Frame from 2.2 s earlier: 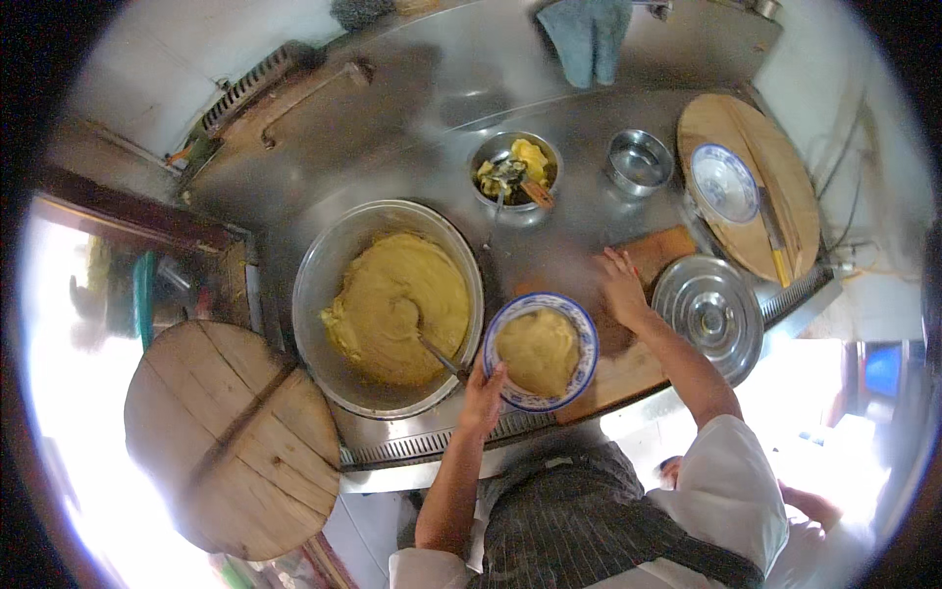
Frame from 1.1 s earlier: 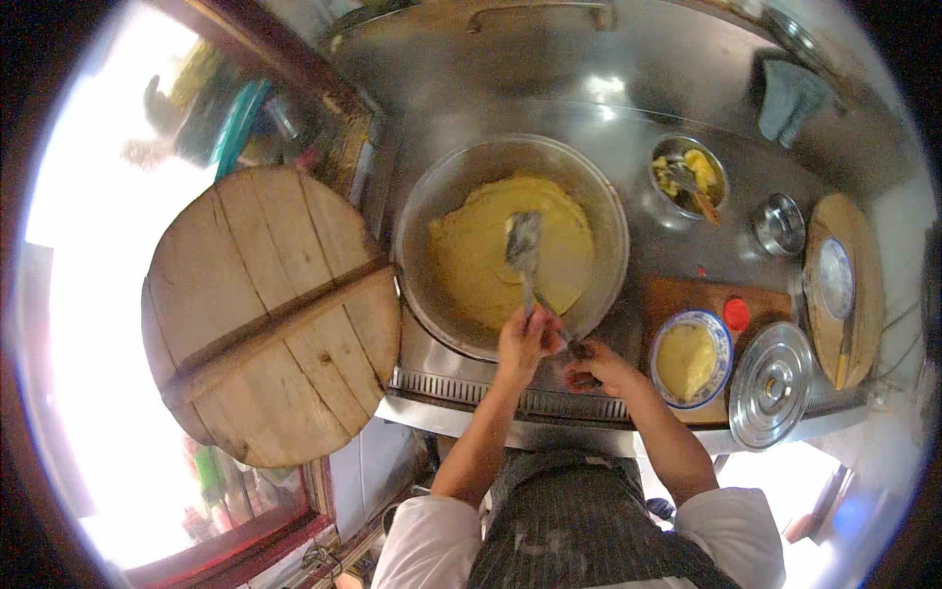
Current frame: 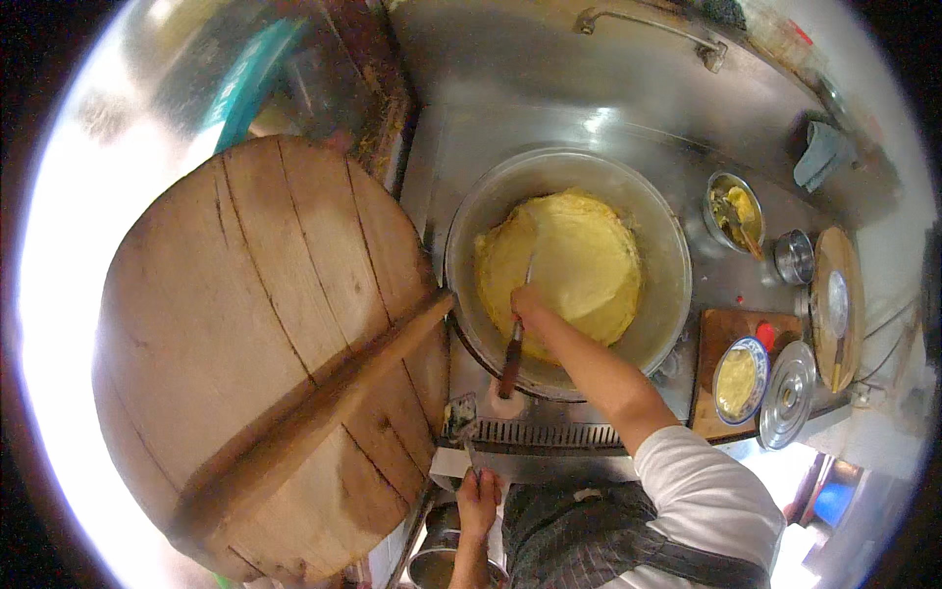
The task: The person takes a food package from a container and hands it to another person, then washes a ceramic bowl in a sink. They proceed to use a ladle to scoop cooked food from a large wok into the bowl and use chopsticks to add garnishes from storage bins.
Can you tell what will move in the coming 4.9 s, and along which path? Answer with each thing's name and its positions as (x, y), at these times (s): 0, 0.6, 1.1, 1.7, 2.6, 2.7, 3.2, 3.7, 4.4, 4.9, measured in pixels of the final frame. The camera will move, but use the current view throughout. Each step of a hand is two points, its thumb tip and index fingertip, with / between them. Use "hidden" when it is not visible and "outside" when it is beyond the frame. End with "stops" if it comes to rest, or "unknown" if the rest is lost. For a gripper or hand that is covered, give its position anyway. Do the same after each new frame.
long steel ladle with wooden handle: (520, 312) (561, 308) (568, 320) (678, 277) (642, 237) (657, 252) (627, 382) (675, 367) (670, 360) (667, 364)
small metal spatula: (468, 434) (493, 408) (507, 408) (498, 411) (492, 410) (496, 406) (516, 375) (541, 268) (558, 229) (559, 234)
left hand: (486, 473)/(493, 481) (511, 454)/(517, 459) (526, 453)/(530, 459) (519, 456)/(524, 461) (516, 448)/(521, 453) (519, 446)/(525, 451) (527, 429)/(533, 433) (497, 328)/(506, 294) (530, 300)/(530, 293) (525, 299)/(519, 295)
right hand: (512, 286)/(509, 292) (553, 293)/(547, 302) (563, 297)/(558, 306) (667, 289)/(663, 284) (640, 238)/(613, 218) (660, 257)/(636, 232) (608, 367)/(610, 368) (660, 366)/(669, 379) stops

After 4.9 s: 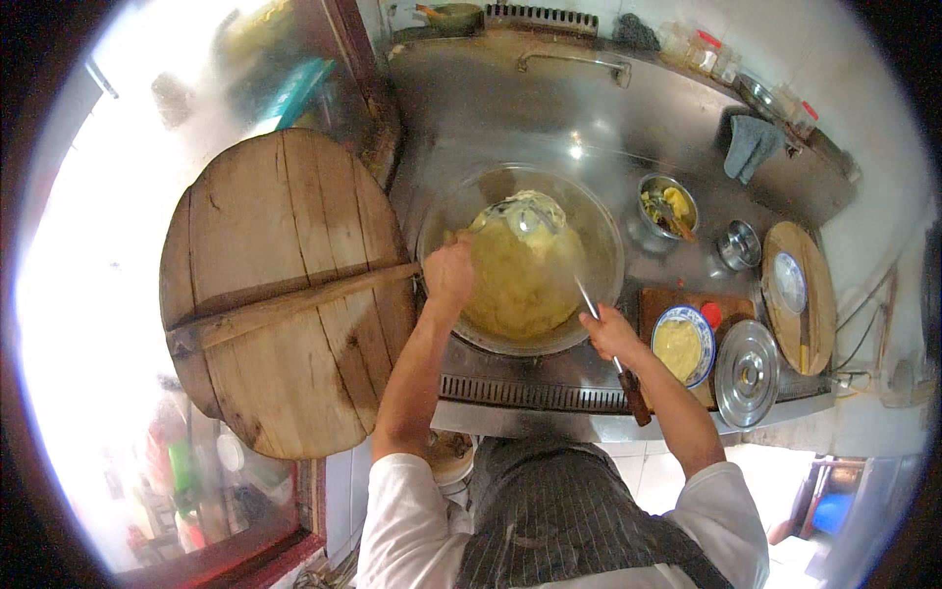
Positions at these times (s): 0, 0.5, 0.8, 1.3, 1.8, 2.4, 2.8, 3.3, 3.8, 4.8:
long steel ladle with wooden handle: (589, 303) (576, 324) (570, 325) (582, 318) (567, 316) (578, 303) (594, 319) (603, 313) (591, 318) (593, 307)
small metal spatula: (508, 224) (531, 285) (485, 245) (508, 223) (548, 295) (530, 260) (532, 261) (525, 240) (519, 247) (530, 271)
left hand: (471, 255)/(467, 255) (527, 321)/(535, 321) (495, 286)/(504, 282) (498, 268)/(497, 257) (547, 325)/(547, 326) (505, 314)/(511, 284) (505, 285)/(517, 258) (503, 287)/(510, 263) (502, 304)/(503, 282) (526, 314)/(525, 281)
right hand: (582, 312)/(591, 321) (571, 335)/(584, 335) (566, 342)/(575, 348) (576, 328)/(582, 343) (564, 305)/(557, 313) (572, 308)/(572, 318) (587, 333)/(593, 344) (611, 335)/(622, 338) (596, 341)/(607, 348) (598, 315)/(592, 342)

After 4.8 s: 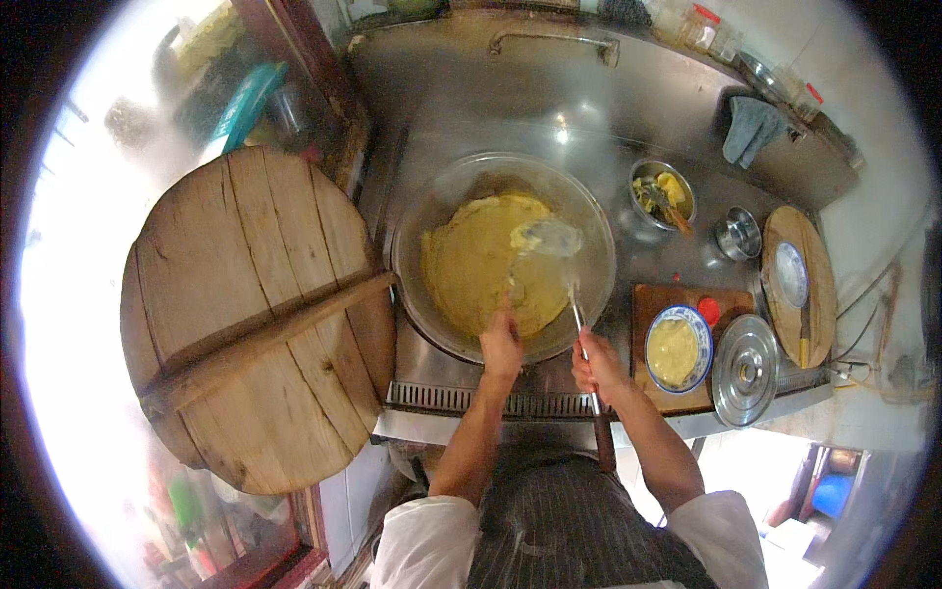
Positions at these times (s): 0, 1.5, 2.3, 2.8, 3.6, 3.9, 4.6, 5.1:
long steel ladle with wooden handle: (580, 324) (587, 322) (578, 328) (579, 317) (572, 304) (567, 293) (570, 299) (626, 261)
small metal spatula: (512, 283) (505, 249) (497, 236) (519, 261) (505, 255) (505, 238) (514, 258) (456, 242)
left hand: (510, 328)/(507, 295) (471, 280)/(465, 289) (467, 271)/(466, 262) (484, 289)/(490, 278) (465, 279)/(472, 265) (460, 266)/(467, 255) (467, 277)/(480, 261) (453, 279)/(451, 268)
right hand: (586, 333)/(579, 361) (587, 322)/(584, 336) (572, 339)/(582, 351) (571, 324)/(581, 336) (567, 320)/(573, 300) (570, 305)/(562, 295) (566, 310)/(560, 301) (637, 281)/(624, 282)

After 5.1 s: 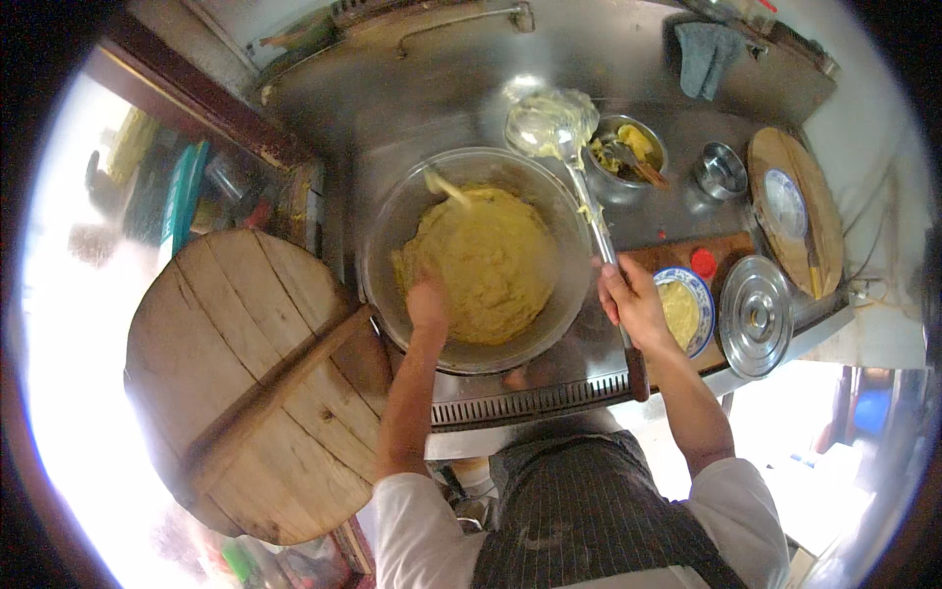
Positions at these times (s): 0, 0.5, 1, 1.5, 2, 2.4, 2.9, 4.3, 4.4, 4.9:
blue-and-white ceramic bowl of yellow porridge: (680, 311) (680, 311) (680, 311) (680, 311) (672, 346) (704, 396) (700, 369) hidden hidden hidden
long steel ladle with wooden handle: (599, 233) (642, 269) (618, 238) (619, 263) (619, 263) (619, 263) (619, 263) hidden hidden hidden
small metal spatula: (425, 250) (571, 202) hidden hidden hidden hidden hidden hidden hidden hidden
large round wooden lid: (256, 387) (256, 387) (256, 387) (269, 399) (370, 395) (481, 284) (495, 297) hidden hidden hidden
left hand: (431, 288)/(427, 278) (552, 243)/(553, 228) (591, 319)/(592, 315) (289, 388)/(281, 364) (367, 369)/(347, 368) (464, 253)/(452, 257) (546, 363)/(526, 347) outside outside outside
right hand: (606, 261)/(595, 262) (638, 279)/(643, 285) (619, 256)/(628, 247) (680, 392)/(677, 372) (669, 384)/(676, 364) (700, 436)/(708, 411) (714, 397)/(713, 368) outside outside outside

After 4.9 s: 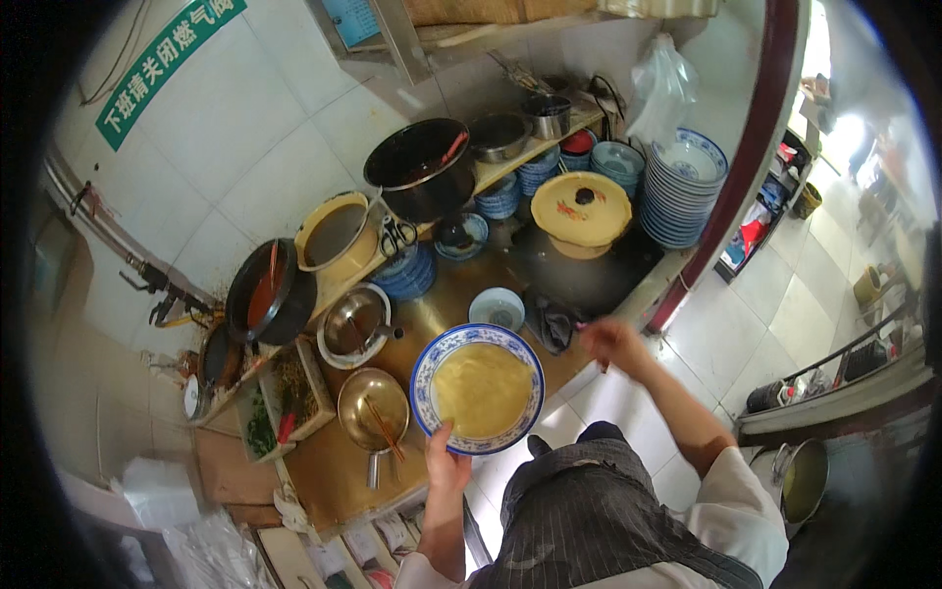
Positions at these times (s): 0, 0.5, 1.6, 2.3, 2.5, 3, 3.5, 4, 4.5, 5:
blue-and-white ceramic bowl of yellow porridge: (477, 389) (453, 362) (419, 400) (419, 400) (419, 400) (419, 400) (419, 400) (419, 400) (419, 400) (446, 350)
steel bowl of greenish oil: (499, 137) (499, 138) (453, 338) (437, 358) (439, 352) (437, 347) (471, 320) (473, 320) (516, 149) (486, 120)
small metal spoon: hidden hidden (447, 360) (422, 364) (434, 375) (437, 398) (439, 398) (468, 362) hidden hidden
left hand: (446, 425)/(452, 407) (447, 413)/(446, 402) (433, 378)/(432, 395) (408, 373)/(407, 376) (419, 387)/(418, 385) (422, 410)/(434, 415) (419, 427)/(424, 432) (462, 375)/(463, 383) (430, 439)/(428, 442) (451, 421)/(461, 416)
right hand: (588, 346)/(583, 343) (526, 145)/(526, 149) (503, 358)/(503, 355) (490, 363)/(486, 355) (491, 358)/(486, 352) (485, 357)/(487, 349) (511, 338)/(516, 331) (516, 336)/(520, 337) (549, 159)/(548, 162) (465, 143)/(475, 139)

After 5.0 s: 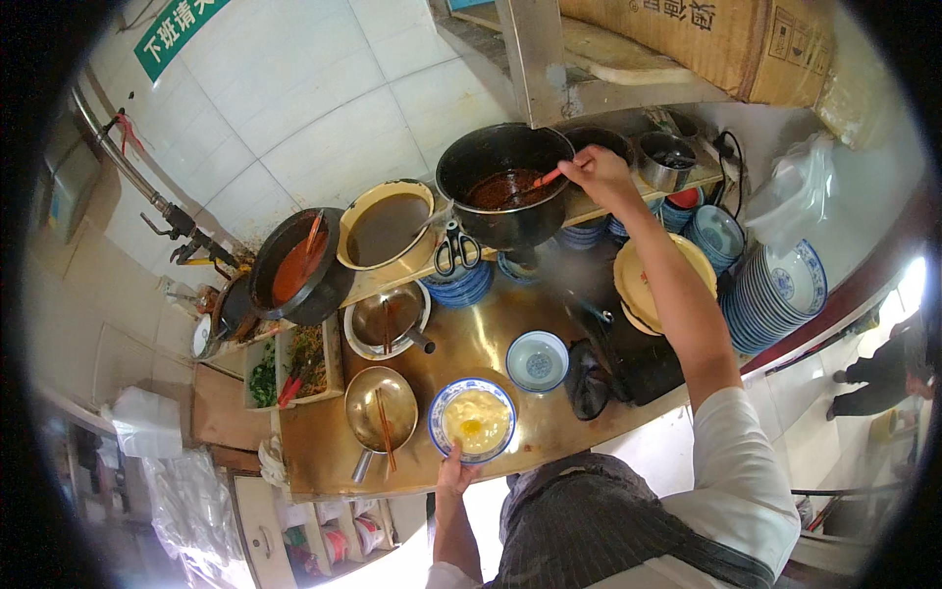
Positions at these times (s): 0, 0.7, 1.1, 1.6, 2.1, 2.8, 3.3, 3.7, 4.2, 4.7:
blue-and-white ceramic bowl of yellow porridge: (473, 420) (445, 365) (433, 325) (440, 291) (460, 295) (447, 302) (463, 294) (471, 296) (517, 285) (472, 312)
small ladle with red handle: (536, 184) (533, 162) (522, 170) (512, 171) (526, 241) (526, 248) (510, 163) (521, 177) (532, 168) (528, 256)
left hand: (455, 441)/(468, 437) (445, 411)/(444, 398) (452, 378)/(453, 363) (459, 325)/(466, 313) (461, 308)/(475, 298) (454, 307)/(475, 298) (455, 309)/(479, 304) (465, 320)/(484, 312) (475, 313)/(491, 306) (463, 309)/(488, 301)
right hand: (569, 167)/(582, 164) (544, 160)/(542, 155) (525, 160)/(531, 167) (559, 130)/(558, 138) (591, 192)/(586, 201) (611, 245)/(606, 227) (522, 153)/(517, 145) (526, 178)/(520, 178) (579, 120)/(580, 132) (593, 256)/(585, 246)

